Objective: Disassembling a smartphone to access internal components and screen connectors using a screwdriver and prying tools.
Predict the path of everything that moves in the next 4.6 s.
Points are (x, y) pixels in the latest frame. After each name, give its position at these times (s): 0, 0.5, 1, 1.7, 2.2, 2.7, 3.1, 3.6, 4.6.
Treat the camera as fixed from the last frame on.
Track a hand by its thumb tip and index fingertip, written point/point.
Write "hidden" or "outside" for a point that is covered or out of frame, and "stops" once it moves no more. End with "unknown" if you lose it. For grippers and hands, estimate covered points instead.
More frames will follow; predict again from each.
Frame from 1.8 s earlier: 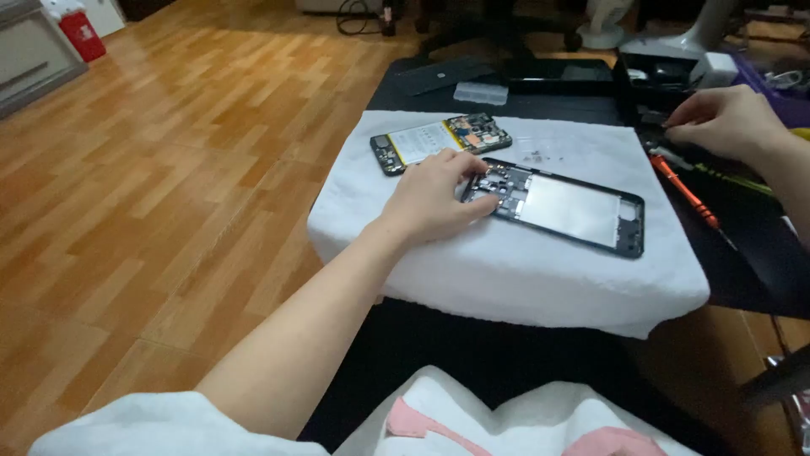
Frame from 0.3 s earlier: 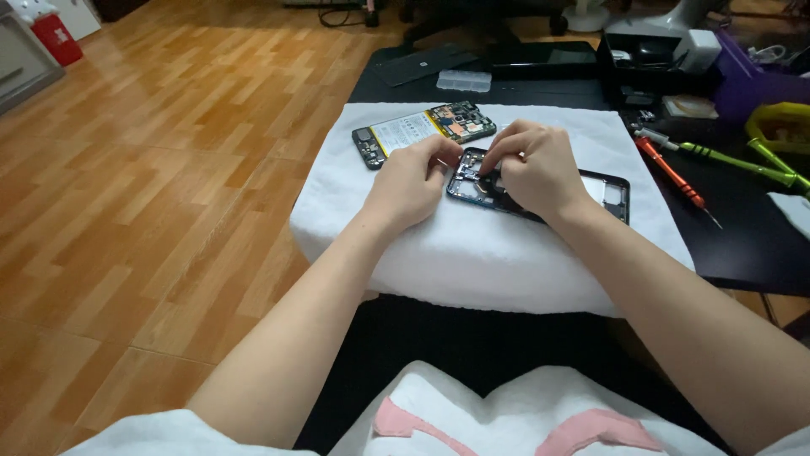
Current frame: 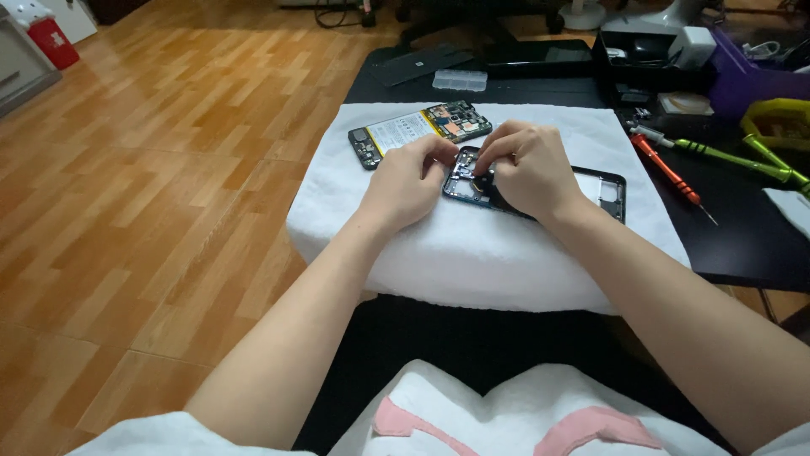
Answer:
small dark SIM tray: hidden hidden hidden (449, 171) (450, 170) (445, 168) (441, 166) (463, 143) (478, 141)
left hand: (438, 167)/(459, 154) (441, 170)/(459, 155) (439, 171)/(455, 147) (436, 179)/(475, 118) (434, 177)/(474, 113) (431, 174)/(471, 109) (426, 173)/(466, 112) (447, 159)/(477, 80) (473, 146)/(469, 130)
right hand: (506, 157)/(473, 167) (504, 156)/(472, 165) (505, 157)/(475, 157) (513, 156)/(486, 164) (514, 156)/(485, 161) (512, 154)/(486, 162) (512, 154)/(485, 161) (483, 147)/(478, 132) (491, 132)/(486, 128)

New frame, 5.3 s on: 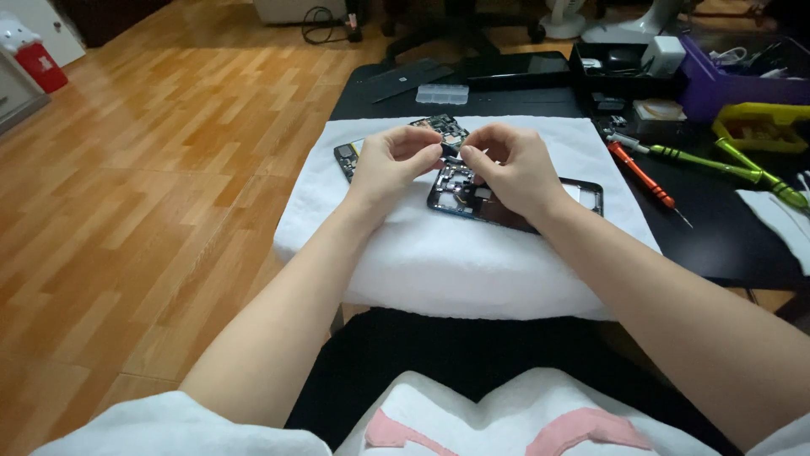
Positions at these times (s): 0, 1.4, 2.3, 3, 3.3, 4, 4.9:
small dark SIM tray: (449, 151) (419, 180) (429, 182) (430, 183) hidden hidden hidden
left hand: (444, 150)/(443, 135) (408, 176)/(402, 168) (417, 186)/(421, 174) (422, 186)/(424, 178) (417, 165)/(415, 164) (434, 159)/(467, 151) (422, 167)/(453, 143)
right hand: (464, 149)/(461, 143) (470, 156)/(461, 150) (471, 156)/(460, 153) (462, 159)/(453, 151) (469, 155)/(460, 142) (662, 110)/(671, 108) (667, 101)/(667, 105)

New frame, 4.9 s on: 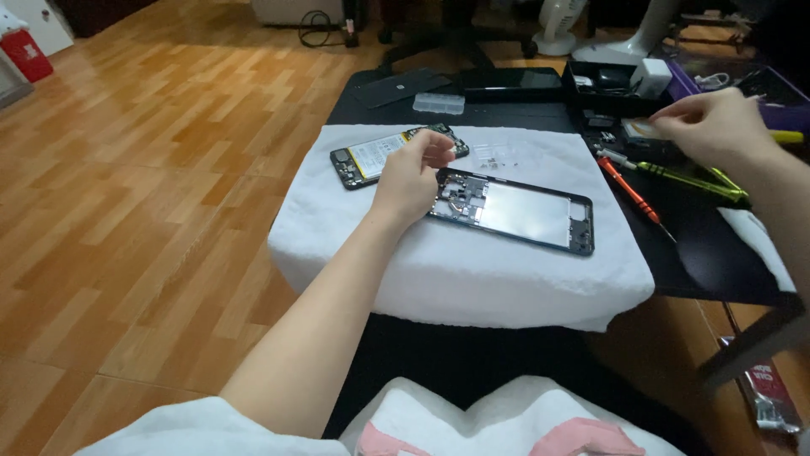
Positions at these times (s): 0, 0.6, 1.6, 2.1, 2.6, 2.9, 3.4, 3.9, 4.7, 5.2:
red precision screwdriver: (630, 193) (626, 176) (481, 124) (481, 123) (479, 123) (474, 121) (477, 122) (471, 121) (450, 115) (441, 118)
left hand: (420, 171)/(451, 150) (426, 165)/(455, 151) (425, 165)/(453, 150) (445, 166)/(464, 157) (444, 166)/(464, 158) (441, 166)/(462, 158) (427, 167)/(459, 154) (430, 165)/(459, 154) (436, 168)/(450, 166) (432, 166)/(442, 172)
right hand: (654, 122)/(653, 125) (622, 189)/(619, 178) (465, 115)/(474, 117) (467, 117)/(464, 131) (456, 121)/(462, 129) (446, 128)/(454, 132) (457, 121)/(460, 131) (447, 129)/(449, 129) (428, 143)/(458, 63) (427, 138)/(445, 61)

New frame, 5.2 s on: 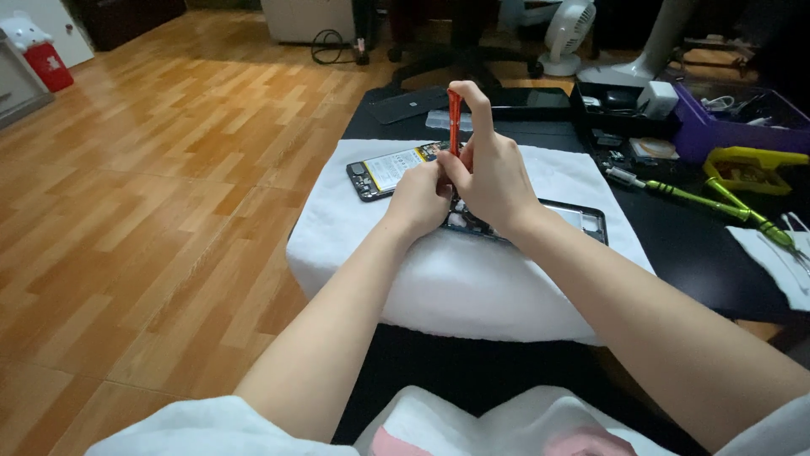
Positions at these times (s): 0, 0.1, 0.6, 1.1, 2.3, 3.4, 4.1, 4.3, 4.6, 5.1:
left hand: (442, 184)/(452, 189) (446, 185)/(458, 184) (447, 192)/(460, 185) (447, 193)/(462, 182) (448, 185)/(463, 183) (450, 181)/(459, 185) (441, 187)/(463, 187) (446, 184)/(464, 184) (453, 184)/(470, 176) (443, 183)/(460, 180)
right hand: (439, 157)/(457, 85) (439, 158)/(454, 86) (443, 160)/(450, 88) (444, 170)/(451, 89) (445, 161)/(449, 92) (445, 162)/(451, 92) (455, 162)/(463, 84) (457, 162)/(458, 86) (438, 171)/(446, 97) (442, 166)/(437, 97)

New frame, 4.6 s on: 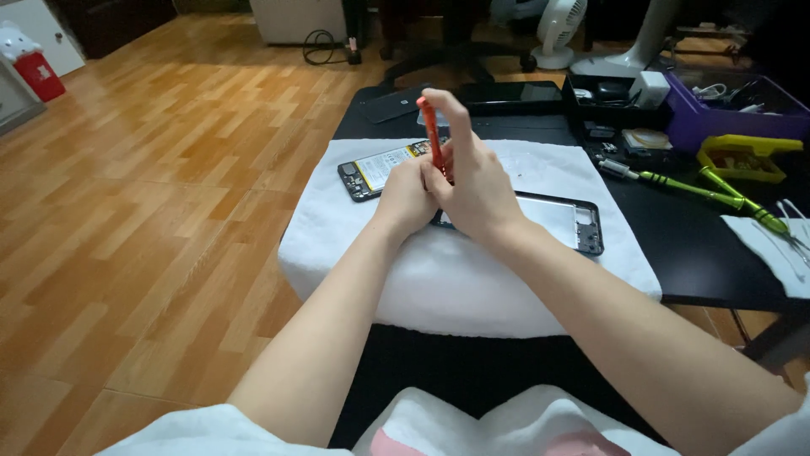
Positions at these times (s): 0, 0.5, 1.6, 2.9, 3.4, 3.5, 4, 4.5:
red precision screwdriver: (435, 143) (434, 143) (446, 135) (449, 135) (451, 131) (452, 134) (450, 135) (441, 139)
left hand: (444, 181)/(460, 172) (434, 181)/(451, 177) (438, 184)/(451, 179) (435, 187)/(456, 174) (435, 182)/(454, 176) (439, 181)/(455, 176) (437, 183)/(454, 177) (434, 186)/(446, 182)
right hand: (428, 168)/(431, 93) (431, 163)/(422, 93) (431, 158)/(448, 83) (442, 161)/(452, 84) (451, 159)/(457, 78) (448, 162)/(458, 82) (440, 161)/(454, 88) (435, 161)/(435, 88)

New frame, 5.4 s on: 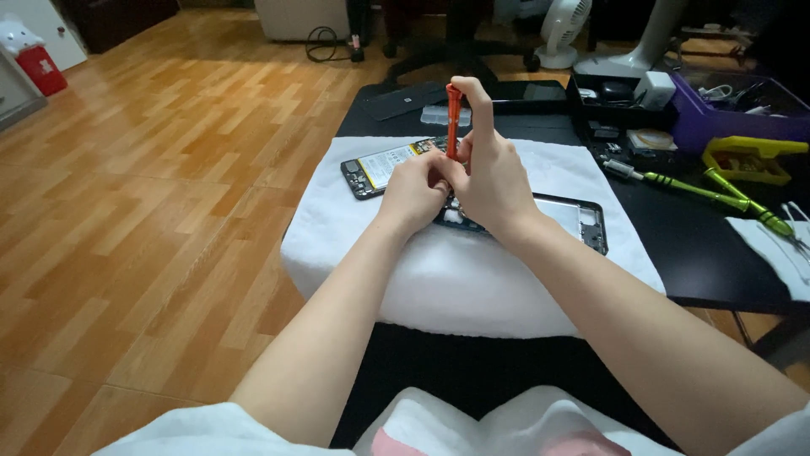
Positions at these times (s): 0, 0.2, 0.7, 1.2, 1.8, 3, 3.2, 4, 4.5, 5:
red precision screwdriver: (453, 133) (446, 135) (455, 130) (459, 131) (448, 133) (457, 133) (451, 133) (445, 136) (481, 131) (502, 134)
right hand: (442, 157)/(456, 84) (440, 164)/(444, 84) (451, 160)/(461, 74) (446, 160)/(467, 79) (440, 166)/(449, 81) (434, 153)/(463, 82) (441, 158)/(452, 81) (435, 157)/(440, 85) (466, 156)/(504, 78) (480, 154)/(533, 92)

